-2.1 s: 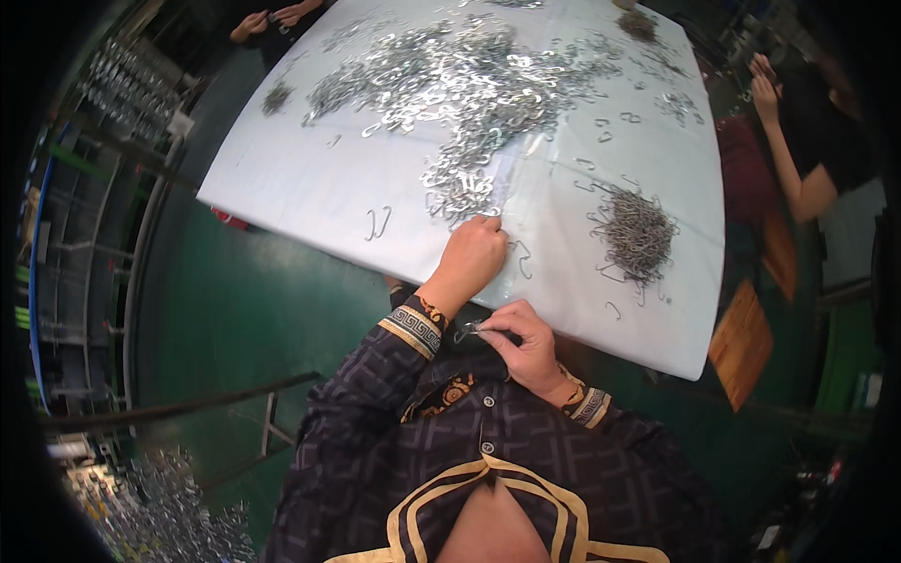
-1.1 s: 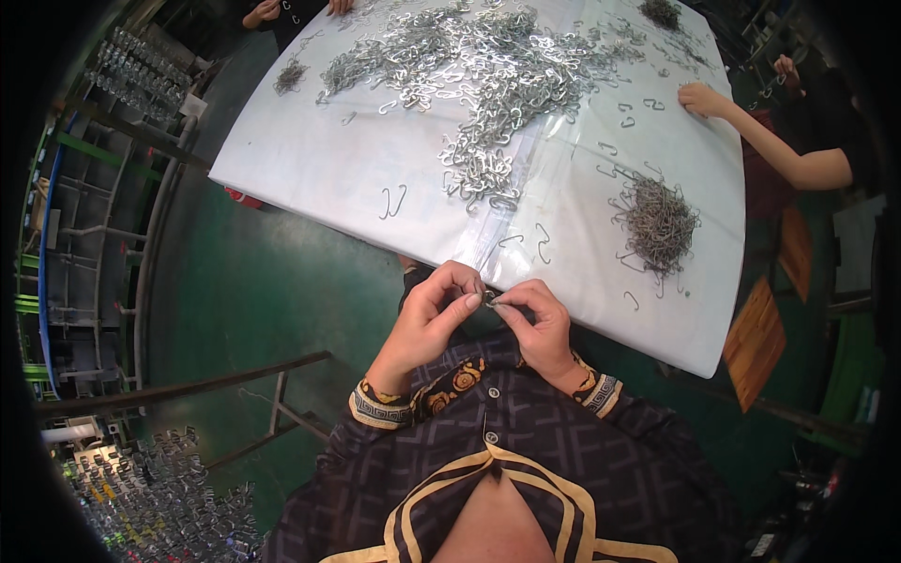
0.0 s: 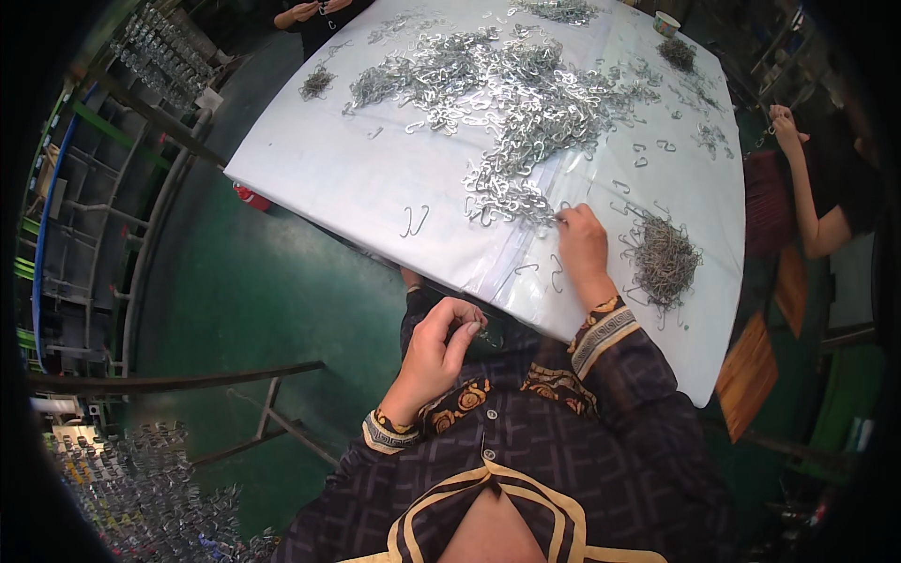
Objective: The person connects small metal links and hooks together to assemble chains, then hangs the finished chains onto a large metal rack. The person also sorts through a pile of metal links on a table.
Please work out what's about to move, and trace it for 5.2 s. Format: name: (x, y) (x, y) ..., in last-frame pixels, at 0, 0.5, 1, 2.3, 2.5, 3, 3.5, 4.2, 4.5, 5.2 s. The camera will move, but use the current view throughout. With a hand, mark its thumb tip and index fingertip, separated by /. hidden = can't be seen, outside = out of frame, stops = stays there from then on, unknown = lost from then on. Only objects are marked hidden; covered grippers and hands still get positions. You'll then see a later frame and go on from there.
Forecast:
chain of metal links and hooks: (484, 332) (479, 331) (476, 338) (476, 349) (474, 347) (480, 348) (481, 349) (485, 320) (482, 329) hidden
silver metal link: hidden hidden hidden hidden hidden hidden (488, 207) (480, 302) (482, 325) hidden
left hand: (472, 326)/(472, 321) (470, 329)/(470, 324) (468, 333)/(465, 331) (469, 334)/(468, 333) (468, 336)/(466, 331) (473, 339)/(470, 334) (477, 343)/(473, 338) (480, 328)/(475, 321) (475, 338)/(476, 328) (637, 300)/(663, 278)
right hand: (557, 228)/(553, 217) (574, 188)/(591, 170) (510, 180)/(515, 158) (480, 188)/(481, 184) (482, 187)/(485, 183) (499, 189)/(500, 184) (491, 206)/(487, 197) (490, 312)/(489, 306) (488, 332)/(490, 324) (477, 338)/(482, 311)

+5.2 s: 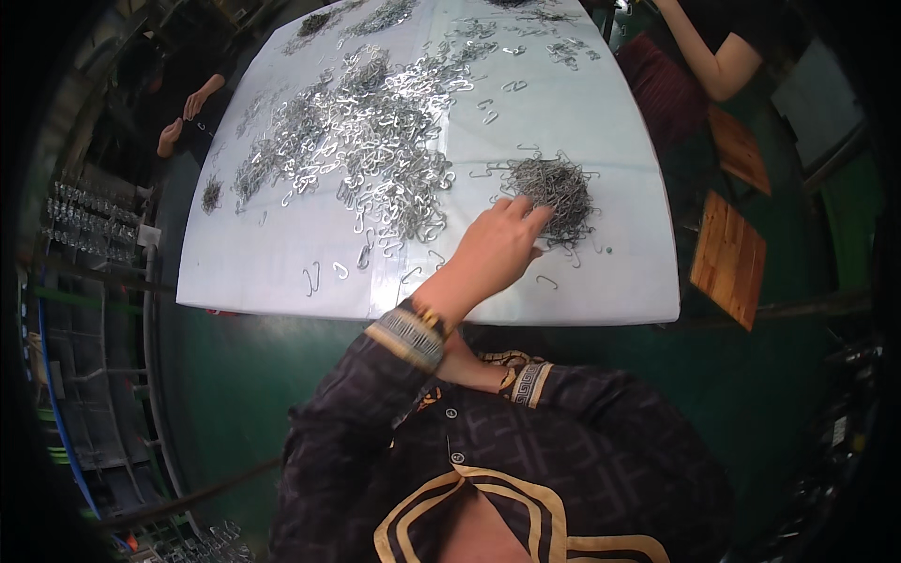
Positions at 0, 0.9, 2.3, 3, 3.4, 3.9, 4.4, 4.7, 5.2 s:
chain of metal links and hooks: hidden hidden (424, 350) (395, 360) (398, 358) (410, 356) (418, 353) (418, 349) (405, 345)
clump of dark wire hooks: (555, 197) (517, 186) (523, 195) stops
thin wire hook: hidden hidden hidden hidden hidden hidden (468, 254) (436, 264) (387, 340)
left hand: (532, 252)/(547, 217) (511, 162)/(518, 144) (460, 223)/(477, 204) (404, 272)/(404, 269) (395, 306)/(393, 305) (418, 282)/(417, 275) (458, 274)/(453, 271) (430, 266)/(428, 266) (387, 352)/(383, 351)
right hand: (402, 354)/(397, 328) (398, 360)/(398, 347) (404, 361)/(404, 353) (405, 361)/(406, 354) (409, 358)/(410, 352) (418, 357)/(419, 349) (425, 355)/(425, 348) (425, 353)/(425, 346) (418, 349)/(418, 343)

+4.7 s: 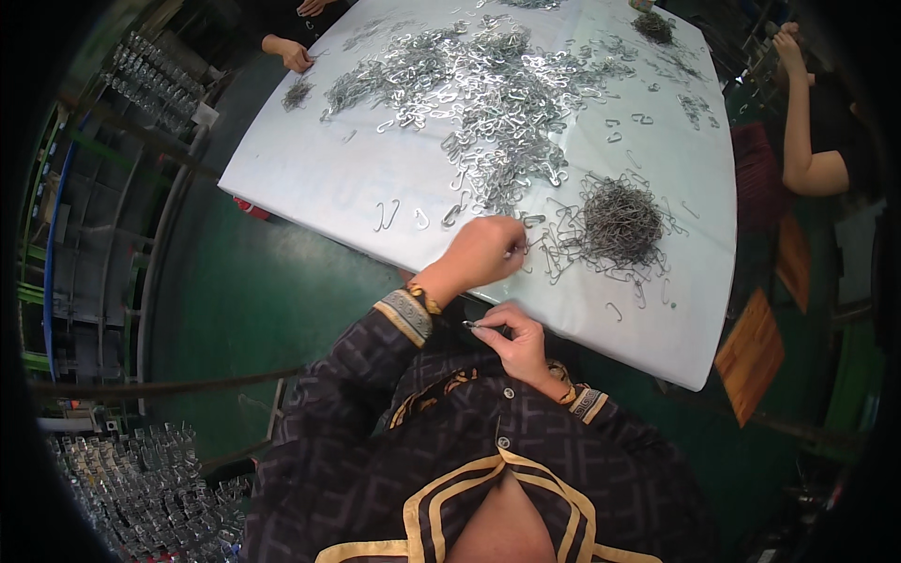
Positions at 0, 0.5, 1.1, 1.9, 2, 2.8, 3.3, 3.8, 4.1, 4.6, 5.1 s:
silver metal link: (534, 221) (534, 221) (534, 221) (519, 214) (519, 213) (511, 216) (474, 267) (470, 314) (471, 318) hidden hidden
thin wire hook: (521, 251) (456, 307) hidden hidden hidden hidden hidden hidden hidden hidden hidden
left hand: (515, 251)/(512, 249) (452, 319)/(447, 316) (446, 320)/(446, 316) (449, 328)/(450, 323) (449, 328)/(450, 323) (447, 325)/(448, 320) (456, 320)/(454, 314) (465, 330)/(460, 320) (457, 327)/(460, 315) (498, 273)/(515, 262) (528, 252)/(530, 247)
right hand: (476, 331)/(479, 325) (472, 326)/(475, 320) (522, 262)/(525, 245) (513, 215)/(517, 211) (513, 216)/(518, 213) (507, 220)/(507, 214) (485, 267)/(489, 263) (463, 317)/(474, 314) (463, 322)/(473, 321) (466, 337)/(480, 333) (463, 338)/(477, 335)

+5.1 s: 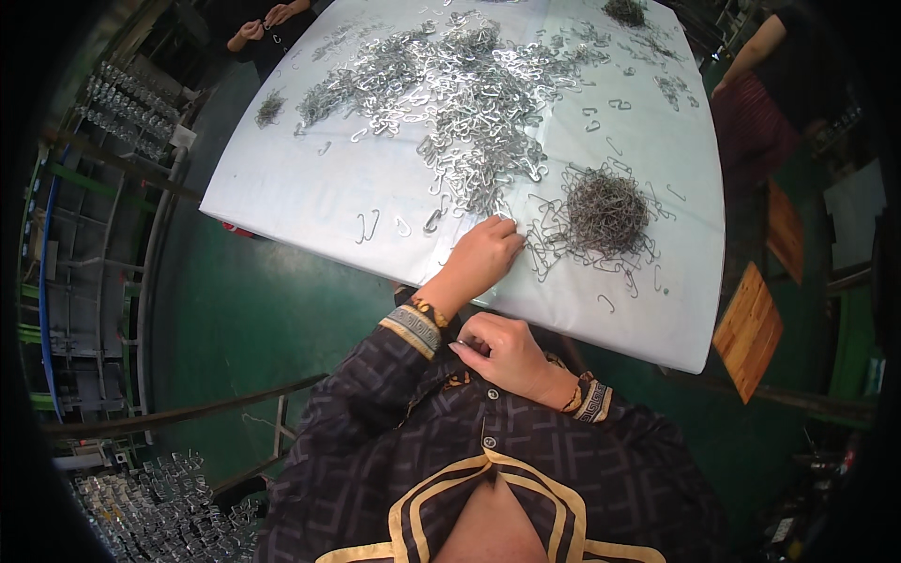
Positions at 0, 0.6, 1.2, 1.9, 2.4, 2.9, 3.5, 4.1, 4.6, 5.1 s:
chain of metal links and hooks: (456, 345) (464, 336) (459, 327) (444, 329) (445, 311) (457, 308) (474, 325) (466, 316) (455, 318) (450, 327)
silver metal link: (403, 227) (403, 227) (403, 227) (409, 225) (430, 276) (456, 306) hidden hidden hidden hidden
thin wire hook: (521, 242) (500, 254) (452, 315) hidden hidden hidden hidden hidden hidden hidden
thin wire hook: hidden hidden hidden hidden hidden hidden (537, 247) (447, 301) hidden hidden
left hand: (513, 251)/(514, 246) (492, 243)/(492, 242) (448, 326)/(444, 320) (432, 328)/(428, 323) (435, 313)/(431, 307) (450, 313)/(451, 302) (521, 255)/(516, 253) (446, 311)/(445, 310) (440, 307)/(440, 306) (436, 315)/(434, 314)
right hand: (455, 344)/(468, 341) (462, 341)/(477, 337) (457, 333)/(465, 327) (413, 237)/(422, 232) (444, 282)/(443, 278) (469, 314)/(466, 310) (484, 330)/(484, 326) (479, 322)/(478, 318) (504, 257)/(506, 246) (462, 202)/(460, 182)

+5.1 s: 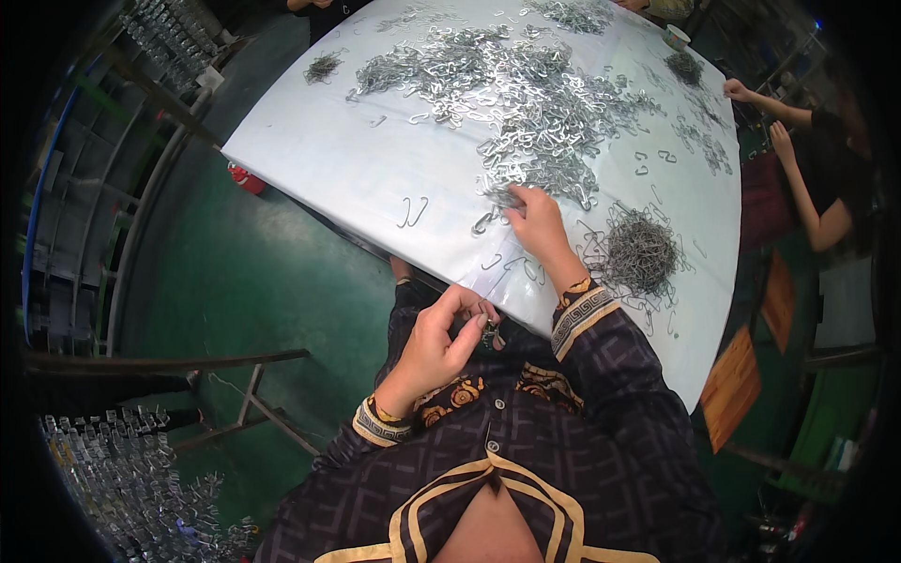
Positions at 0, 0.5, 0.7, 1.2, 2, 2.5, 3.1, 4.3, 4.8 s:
chain of metal links and hooks: (491, 332) (480, 330) (477, 326) (478, 329) (490, 331) (505, 335) (501, 343) stops
silver metal link: hidden hidden hidden (531, 223) (528, 240) (504, 315) hidden hidden hidden
left hand: (479, 318)/(478, 317) (472, 318)/(470, 317) (465, 315)/(462, 315) (467, 317)/(465, 317) (479, 320)/(477, 319) (495, 333)/(491, 329) (522, 298)/(542, 271) (531, 264)/(534, 260) (548, 265)/(547, 265)
right hand: (506, 211)/(509, 191) (526, 195)/(521, 177) (551, 191)/(553, 184) (528, 236)/(534, 219) (529, 248)/(533, 242) (514, 323)/(513, 317) (512, 348)/(517, 343) stops

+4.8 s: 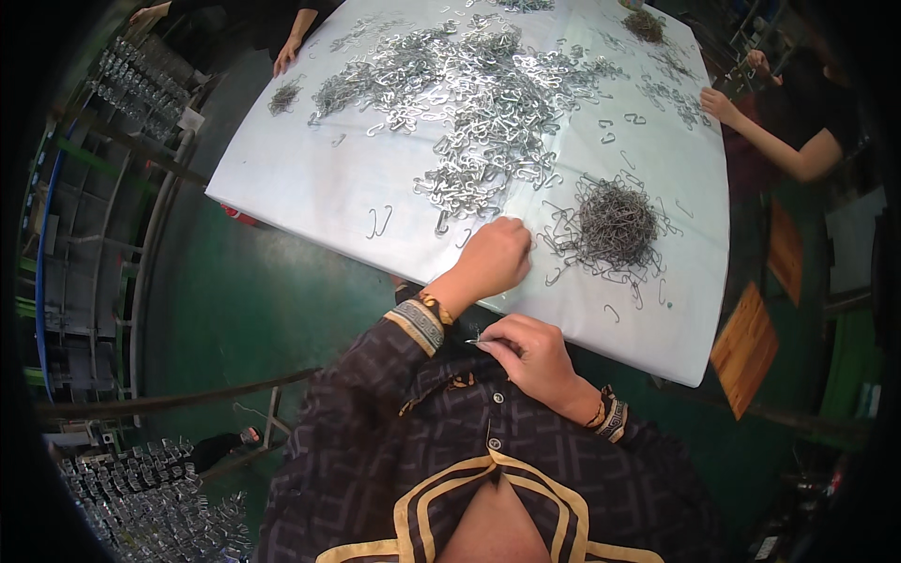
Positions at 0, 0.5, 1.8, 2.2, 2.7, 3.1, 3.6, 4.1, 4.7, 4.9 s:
chain of metal links and hooks: (473, 342) (493, 315) (473, 325) (471, 328) (482, 315) (487, 312) (491, 315) (491, 331) (489, 327) (491, 322)
silver metal link: hidden hidden hidden (527, 222) (531, 226) (512, 265) (494, 310) hidden hidden hidden
thin wire hook: (528, 256) (477, 260) (471, 303) hidden hidden hidden hidden hidden hidden hidden
left hand: (522, 252)/(522, 252) (476, 258)/(478, 258) (456, 315)/(457, 313) (460, 316)/(462, 313) (473, 311)/(476, 306) (478, 307)/(479, 303) (485, 327)/(484, 321) (476, 279)/(462, 273) (459, 261)/(453, 263) (465, 272)/(461, 272)
right hand: (486, 344)/(489, 339) (501, 313)/(504, 309) (500, 211)/(507, 203) (532, 212)/(536, 208) (536, 220)/(541, 219) (514, 250)/(515, 251) (496, 307)/(498, 305) (493, 332)/(496, 327) (491, 324)/(497, 322) (491, 320)/(499, 318)

